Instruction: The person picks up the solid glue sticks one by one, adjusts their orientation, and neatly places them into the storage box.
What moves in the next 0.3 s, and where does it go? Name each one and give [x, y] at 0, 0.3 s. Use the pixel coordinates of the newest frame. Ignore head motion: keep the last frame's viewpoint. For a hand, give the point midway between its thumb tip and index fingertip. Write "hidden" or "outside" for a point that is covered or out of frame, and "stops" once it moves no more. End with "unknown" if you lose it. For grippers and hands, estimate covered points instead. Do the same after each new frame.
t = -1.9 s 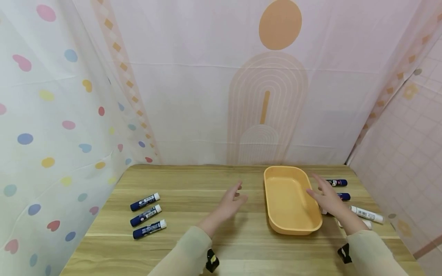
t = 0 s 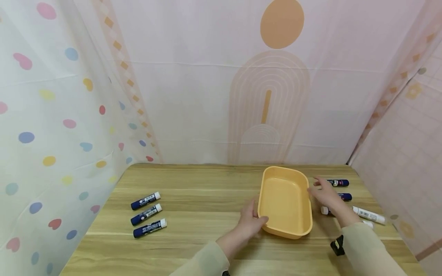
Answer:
right hand: [298, 182] [286, 172]

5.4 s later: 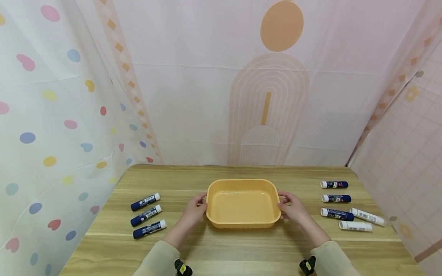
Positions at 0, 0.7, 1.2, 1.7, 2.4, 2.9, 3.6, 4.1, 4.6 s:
white glue stick: [356, 225] [356, 225] [356, 225] [354, 225] [347, 216] [334, 206] [324, 205] [303, 199] [277, 194]
right hand: [267, 198] [290, 201] [325, 213] [341, 226] [332, 213] [321, 203] [311, 195] [291, 189] [265, 185]

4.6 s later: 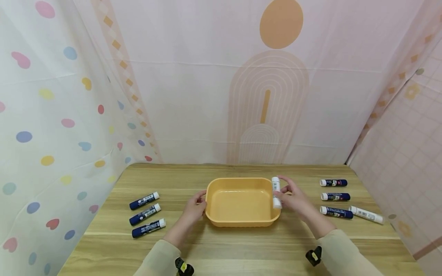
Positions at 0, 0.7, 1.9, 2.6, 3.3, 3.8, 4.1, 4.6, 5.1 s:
white glue stick: [276, 192] [243, 196] [218, 205] stops
right hand: [264, 184] [232, 187] [205, 197] [204, 198] [205, 196] [216, 191] [225, 191] [248, 194] [288, 191]

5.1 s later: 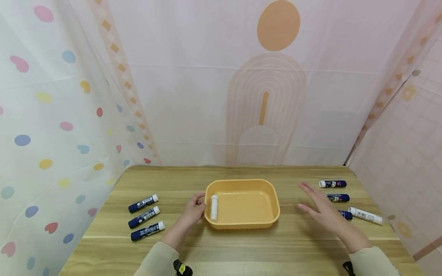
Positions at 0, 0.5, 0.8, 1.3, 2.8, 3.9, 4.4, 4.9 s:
white glue stick: [365, 215] [365, 215] [365, 215] [363, 215] [355, 204] [308, 196] [281, 192] [257, 196]
right hand: [287, 193] [322, 193] [334, 197] [346, 206] [341, 193] [296, 185] [269, 182] [246, 186]

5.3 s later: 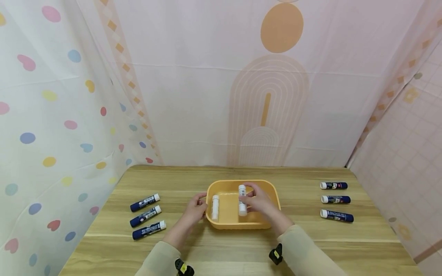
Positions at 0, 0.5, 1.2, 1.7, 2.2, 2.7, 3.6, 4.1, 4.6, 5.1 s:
white glue stick: [242, 200] [232, 202] [225, 206] stops
right hand: [230, 191] [219, 194] [210, 200] [209, 200] [210, 200] [214, 197] [230, 196] [260, 195] [293, 201] [314, 209]

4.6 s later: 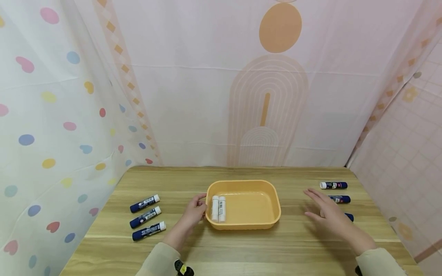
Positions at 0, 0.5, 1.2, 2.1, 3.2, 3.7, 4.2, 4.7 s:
blue glue stick with white cap: [347, 217] [347, 217] [334, 215] [331, 210] [314, 203] [287, 198] [258, 199] [238, 205]
right hand: [293, 201] [314, 209] [317, 210] [314, 205] [302, 194] [277, 189] [247, 190] [226, 197]

